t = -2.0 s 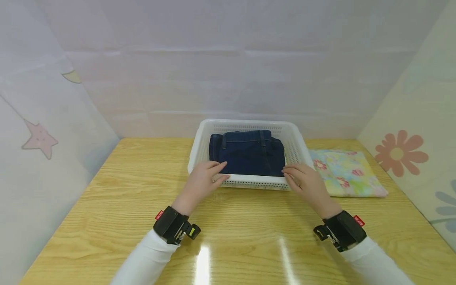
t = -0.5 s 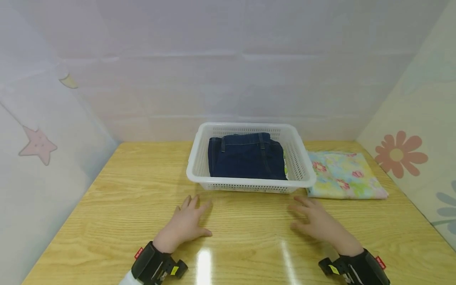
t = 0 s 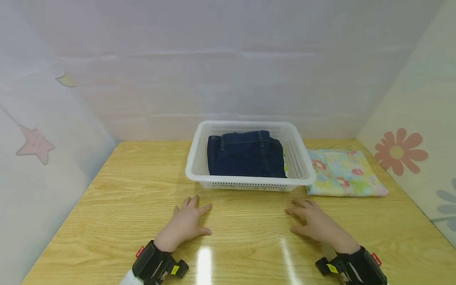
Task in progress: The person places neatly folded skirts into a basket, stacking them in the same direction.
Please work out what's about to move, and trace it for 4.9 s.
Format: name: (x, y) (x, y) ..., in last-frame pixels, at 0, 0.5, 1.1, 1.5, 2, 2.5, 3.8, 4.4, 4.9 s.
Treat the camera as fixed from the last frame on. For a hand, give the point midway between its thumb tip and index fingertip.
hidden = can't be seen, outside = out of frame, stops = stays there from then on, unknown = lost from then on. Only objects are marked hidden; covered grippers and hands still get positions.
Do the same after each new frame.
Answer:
folded pastel floral skirt: (344, 172) (344, 172) (344, 172) (345, 171) (345, 171) (345, 172) (360, 213) (333, 226) (314, 226)
right hand: (293, 222) (304, 215) (333, 192) (334, 187) (329, 183) (328, 186) (339, 233) (321, 256) (299, 255)

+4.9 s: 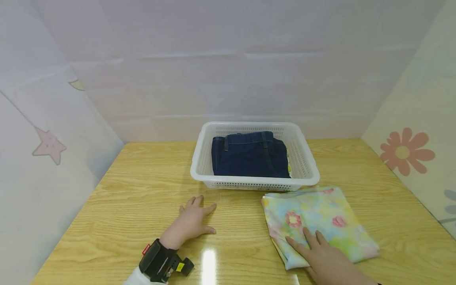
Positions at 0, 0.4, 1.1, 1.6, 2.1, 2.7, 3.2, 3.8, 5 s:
folded pastel floral skirt: (318, 225) (312, 224) (288, 223) (276, 222) (264, 224) stops
right hand: (302, 254) (287, 249) (261, 246) (246, 246) (234, 248) (268, 225) (310, 209) (308, 213) (292, 217)

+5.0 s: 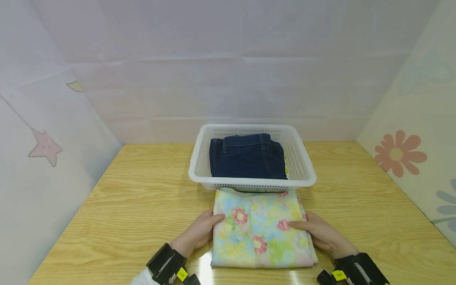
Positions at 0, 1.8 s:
folded pastel floral skirt: (261, 226) (263, 213)
left hand: (232, 213) (225, 196)

